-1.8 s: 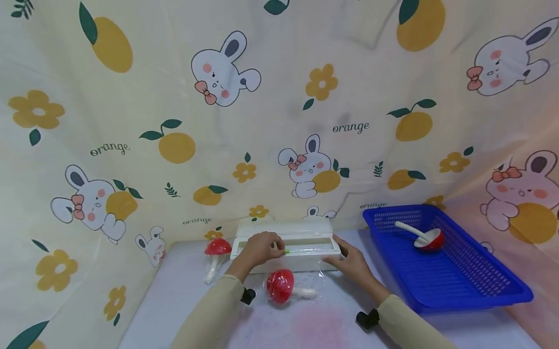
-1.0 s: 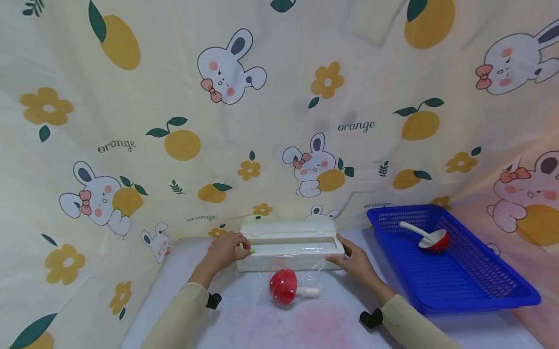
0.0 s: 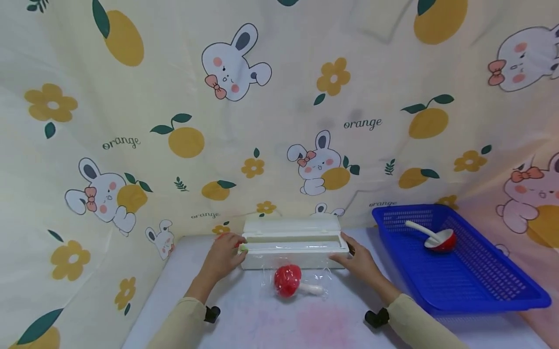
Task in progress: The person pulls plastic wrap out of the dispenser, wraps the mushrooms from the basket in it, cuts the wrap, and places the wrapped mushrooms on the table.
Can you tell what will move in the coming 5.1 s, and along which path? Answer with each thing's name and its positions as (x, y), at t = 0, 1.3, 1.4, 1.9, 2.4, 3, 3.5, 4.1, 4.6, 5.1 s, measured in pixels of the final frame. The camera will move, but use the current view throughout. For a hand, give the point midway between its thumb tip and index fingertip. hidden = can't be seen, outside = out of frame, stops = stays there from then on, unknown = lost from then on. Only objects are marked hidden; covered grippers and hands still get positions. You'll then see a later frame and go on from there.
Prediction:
clear plastic wrap sheet: (303, 272) (304, 276) (304, 277) (304, 283) (303, 283) (299, 285) (299, 282) stops
left hand: (252, 248) (268, 273) (269, 276) (278, 289) (281, 275) (284, 276) (282, 272) stops
right hand: (341, 243) (336, 269) (335, 274) (327, 290) (317, 282) (310, 292) (311, 286) (313, 287) (312, 282) (310, 280)

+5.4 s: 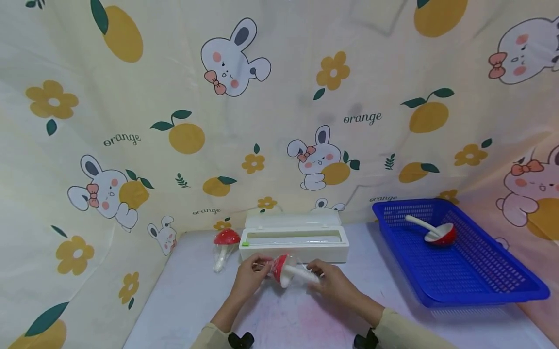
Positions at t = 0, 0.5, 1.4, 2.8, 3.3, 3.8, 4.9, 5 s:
red and white toy mushroom: (288, 271) (287, 276) (287, 271) (284, 276) (279, 273) (260, 270) (212, 253) (209, 252)
clear plastic wrap sheet: (296, 272) (295, 278) (295, 274) (290, 279) (285, 278) (265, 277) (217, 264) (214, 264)
left hand: (278, 262) (284, 264) (282, 261) (274, 266) (277, 266) (258, 260) (210, 244) (207, 243)
right hand: (312, 277) (311, 277) (314, 274) (305, 288) (297, 289) (296, 287) (328, 261) (330, 259)

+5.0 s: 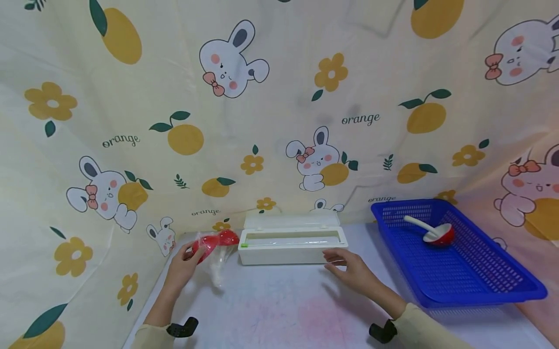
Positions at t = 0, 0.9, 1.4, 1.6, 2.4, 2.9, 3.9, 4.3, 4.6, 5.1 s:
red and white toy mushroom: (208, 253) (199, 253) (200, 254) (199, 254) (193, 259) stops
clear plastic wrap sheet: (213, 265) (195, 262) (196, 263) (196, 263) (193, 268) stops
left hand: (206, 244) (200, 246) (204, 248) (205, 246) (245, 235) (261, 246) (259, 238) (259, 237) (259, 234) (257, 225)
right hand: (329, 259) (337, 242) (334, 237) (334, 237) (332, 238) (335, 236) (333, 234) (334, 233) (334, 229) (334, 220)

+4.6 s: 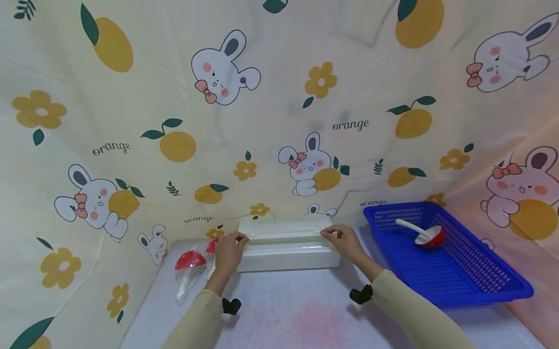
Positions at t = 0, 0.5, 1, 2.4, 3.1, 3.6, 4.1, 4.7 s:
clear plastic wrap sheet: (285, 241) (284, 237) (284, 233) (284, 222) (283, 216) (283, 214) (284, 213) (285, 219)
left hand: (253, 239) (251, 231) (250, 222) (246, 201) (245, 190) (243, 185) (241, 183) (239, 198)
right hand: (327, 233) (327, 224) (327, 216) (330, 195) (333, 185) (334, 180) (334, 177) (340, 191)

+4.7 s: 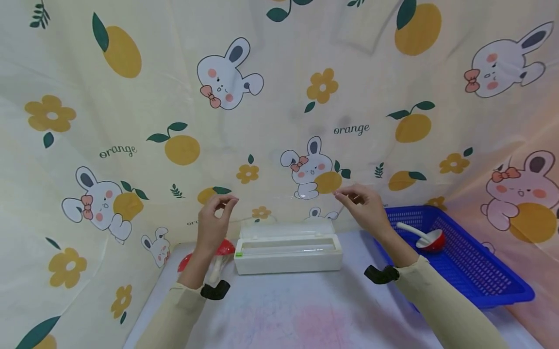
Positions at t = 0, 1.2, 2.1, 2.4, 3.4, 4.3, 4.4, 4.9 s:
clear plastic wrap sheet: (286, 221) (288, 251) (290, 289) (292, 297) (292, 305) stops
left hand: (242, 200) (241, 257) (244, 313) (247, 326) (254, 333) stops
right hand: (341, 194) (348, 251) (352, 307) (352, 322) (346, 341) (362, 300) (370, 286) (408, 237)

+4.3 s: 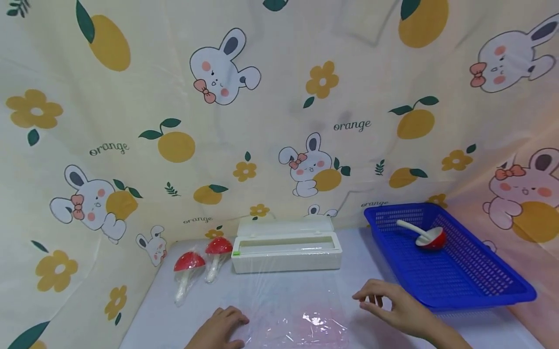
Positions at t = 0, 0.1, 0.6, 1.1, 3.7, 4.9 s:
red and white toy mushroom: (427, 238) (427, 238) (427, 238) (426, 236) (422, 235) (366, 230)
right hand: (362, 301) (370, 287) (409, 236) (423, 227) (435, 232) (378, 229)

